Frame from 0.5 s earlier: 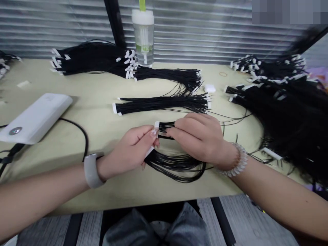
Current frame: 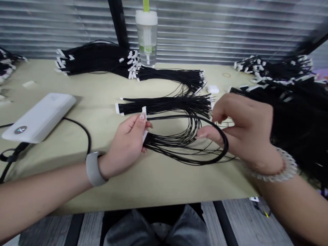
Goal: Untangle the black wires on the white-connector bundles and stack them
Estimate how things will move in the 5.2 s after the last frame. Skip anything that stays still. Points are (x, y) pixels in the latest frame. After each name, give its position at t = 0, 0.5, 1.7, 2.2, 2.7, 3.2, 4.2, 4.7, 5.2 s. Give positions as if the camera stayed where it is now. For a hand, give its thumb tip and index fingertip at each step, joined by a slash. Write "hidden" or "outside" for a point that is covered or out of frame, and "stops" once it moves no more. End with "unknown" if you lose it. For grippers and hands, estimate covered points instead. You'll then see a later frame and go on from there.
black wire harness with white connectors: (184, 140) (182, 132) (187, 131) (187, 133) (187, 130) (188, 132) (184, 141) (185, 145) (184, 164)
left hand: (146, 115)/(150, 129) (141, 112)/(147, 124) (150, 122)/(153, 133) (151, 120)/(154, 132) (151, 119)/(155, 132) (152, 119)/(154, 131) (153, 122)/(156, 133) (153, 122)/(156, 136) (161, 133)/(159, 149)
right hand: (193, 135)/(219, 126) (190, 154)/(200, 164) (159, 150)/(177, 163) (162, 150)/(170, 157) (162, 149)/(176, 161) (163, 148)/(169, 155) (298, 69)/(283, 41) (203, 116)/(201, 113) (176, 135)/(179, 138)

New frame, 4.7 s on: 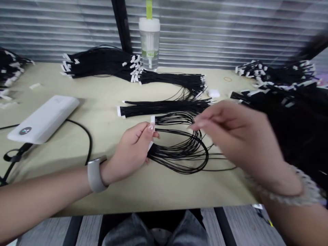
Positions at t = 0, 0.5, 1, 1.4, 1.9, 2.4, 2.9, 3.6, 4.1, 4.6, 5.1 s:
black wire harness with white connectors: (184, 149) (184, 168) (186, 171) (182, 159) (180, 163) (182, 164) (182, 164) (184, 168) (186, 147) (182, 132) (186, 133)
left hand: (153, 126)/(156, 139) (161, 136)/(159, 152) (165, 140)/(161, 155) (159, 129)/(158, 145) (160, 132)/(159, 147) (161, 133)/(160, 148) (161, 134)/(159, 149) (161, 137)/(160, 152) (149, 123)/(151, 136) (148, 121)/(152, 135) (153, 123)/(155, 136)
right hand: (203, 121)/(201, 117) (176, 138)/(179, 142) (174, 144)/(179, 145) (182, 132)/(172, 137) (179, 137)/(177, 134) (181, 138)/(178, 135) (181, 138)/(178, 137) (179, 138)/(176, 140) (188, 132)/(213, 127) (172, 152)/(188, 160) (163, 154)/(178, 164)

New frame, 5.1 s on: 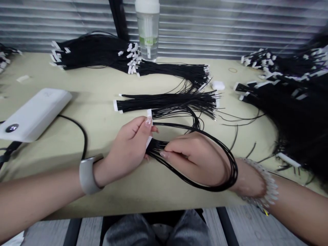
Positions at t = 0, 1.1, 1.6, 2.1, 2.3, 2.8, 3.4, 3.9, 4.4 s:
black wire harness with white connectors: (190, 130) (189, 141) (189, 150) (184, 158) (185, 159) (185, 162) (184, 163) (187, 148) (185, 137)
left hand: (153, 119)/(155, 133) (151, 118)/(154, 132) (157, 126)/(159, 140) (161, 131)/(162, 144) (161, 132)/(163, 145) (162, 134)/(158, 148) (163, 133)/(159, 147) (153, 119)/(157, 132) (146, 113)/(151, 125)
right hand: (164, 153)/(180, 163) (225, 96)/(216, 90) (219, 102)/(218, 75) (183, 132)/(179, 135) (184, 130)/(180, 134) (182, 131)/(181, 138) (177, 134)/(175, 138) (189, 133)/(210, 117) unknown

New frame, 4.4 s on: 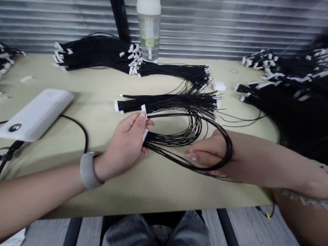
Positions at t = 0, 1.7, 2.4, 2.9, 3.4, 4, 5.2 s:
black wire harness with white connectors: (186, 138) (187, 145) (183, 157) (183, 159) (186, 156) (185, 129) (185, 143)
left hand: (146, 113)/(151, 125) (156, 121)/(158, 135) (159, 125)/(160, 141) (161, 127)/(160, 142) (157, 123)/(158, 138) (146, 113)/(150, 126) (154, 120)/(157, 134)

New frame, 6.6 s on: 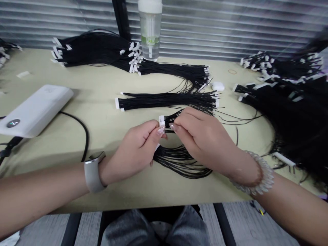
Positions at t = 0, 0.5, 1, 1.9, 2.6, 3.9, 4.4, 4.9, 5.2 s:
black wire harness with white connectors: (182, 157) (182, 154) (186, 134) (185, 132) (188, 143) (181, 155) (185, 148) (185, 134) (187, 136)
left hand: (163, 128)/(158, 143) (163, 121)/(153, 138) (148, 110)/(147, 127) (147, 109)/(145, 126) (156, 116)/(151, 135) (160, 120)/(153, 139) (154, 115)/(151, 133) (145, 108)/(148, 124) (148, 110)/(151, 126)
right hand: (176, 127)/(176, 131) (175, 127)/(175, 131) (197, 136)/(222, 132) (188, 151)/(194, 158) (211, 108)/(209, 91) (179, 133)/(178, 135) (188, 127)/(192, 120) (217, 138)/(221, 145) (258, 79)/(251, 68)

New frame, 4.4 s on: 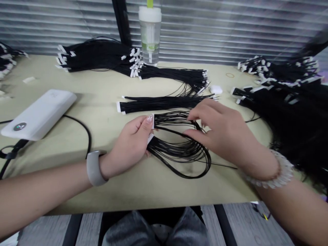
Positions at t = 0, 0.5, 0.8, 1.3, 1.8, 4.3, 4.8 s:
black wire harness with white connectors: (184, 149) (184, 135) (187, 137) (182, 151) (179, 154) hidden (86, 33)
left hand: (155, 117)/(152, 135) (146, 111)/(148, 126) (149, 113)/(151, 128) (157, 121)/(152, 138) (160, 124)/(154, 140) unknown
right hand: (187, 129)/(191, 122) (216, 140)/(220, 147) (252, 84)/(245, 73) (183, 128)/(182, 131) (177, 129)/(180, 135) (162, 66)/(162, 62) (156, 98)/(159, 94)

